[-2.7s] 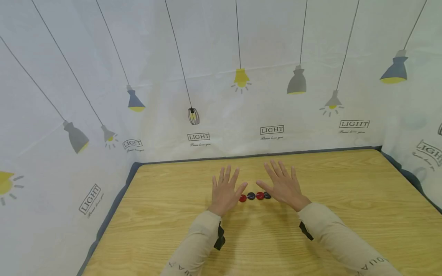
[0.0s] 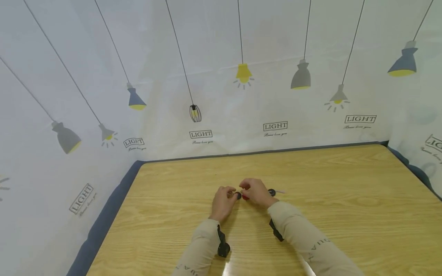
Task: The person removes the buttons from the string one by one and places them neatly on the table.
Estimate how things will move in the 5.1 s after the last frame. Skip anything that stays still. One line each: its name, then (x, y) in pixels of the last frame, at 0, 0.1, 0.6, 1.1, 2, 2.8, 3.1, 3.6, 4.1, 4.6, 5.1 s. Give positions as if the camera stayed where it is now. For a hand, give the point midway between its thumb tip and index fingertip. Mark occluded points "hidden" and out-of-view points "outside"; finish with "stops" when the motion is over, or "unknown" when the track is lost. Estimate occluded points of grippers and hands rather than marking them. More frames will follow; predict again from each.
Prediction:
dark blue button: (238, 195) (238, 195) (238, 196) (237, 196) (236, 194) (240, 192) (241, 191) (243, 192) (244, 191) (246, 190) (248, 189)
thin pink string: (239, 192) (239, 193) (240, 193) (240, 194) (240, 193) (243, 192) (244, 191) (246, 191) (247, 190) (250, 189) (251, 189)
left hand: (237, 189) (237, 190) (236, 191) (235, 191) (233, 190) (236, 188) (238, 187) (240, 187) (240, 188) (245, 187) (247, 187)

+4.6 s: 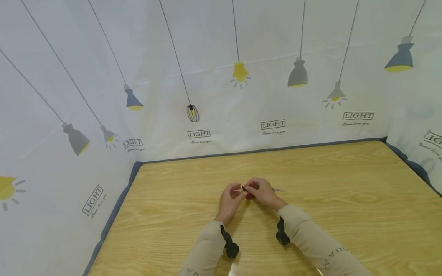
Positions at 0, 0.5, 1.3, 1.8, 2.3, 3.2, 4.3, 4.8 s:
dark blue button: (244, 189) (246, 188) (232, 191) (205, 190) (199, 197) stops
left hand: (243, 186) (245, 186) (233, 189) (210, 187) (202, 193) (239, 188) (243, 188) (245, 189)

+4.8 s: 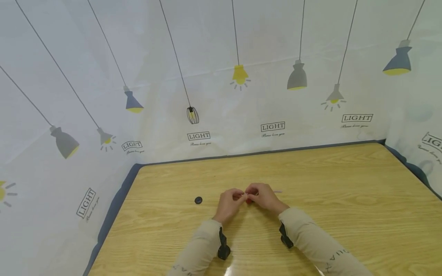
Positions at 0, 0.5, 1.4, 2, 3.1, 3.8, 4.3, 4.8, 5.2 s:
red button: (249, 200) (249, 200) (250, 197) (250, 196) (244, 199) (244, 198) (243, 196) stops
thin pink string: (246, 194) (247, 194) (247, 195) (245, 196) (241, 196) (241, 196) (240, 195) stops
left hand: (245, 191) (245, 192) (245, 192) (242, 192) (238, 192) stops

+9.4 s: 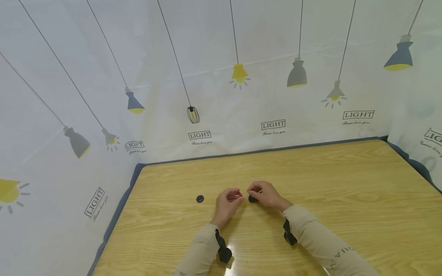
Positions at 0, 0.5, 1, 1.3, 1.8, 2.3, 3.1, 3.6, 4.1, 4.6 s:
red button: (240, 192) (230, 197) (221, 198) (212, 195) stops
thin pink string: (246, 192) (243, 196) (242, 203) (243, 203) (243, 202) (242, 203) (243, 202) (249, 193) stops
left hand: (241, 191) (232, 194) (223, 195) (216, 192) (215, 192) (214, 193) (233, 190) (250, 192) stops

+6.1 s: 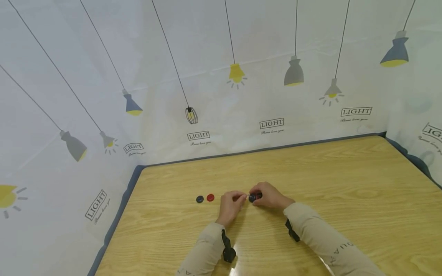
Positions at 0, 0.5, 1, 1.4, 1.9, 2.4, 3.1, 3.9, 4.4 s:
red button: (257, 196) (256, 197) (256, 195) (254, 194) (253, 193) hidden hidden (250, 203) (250, 203)

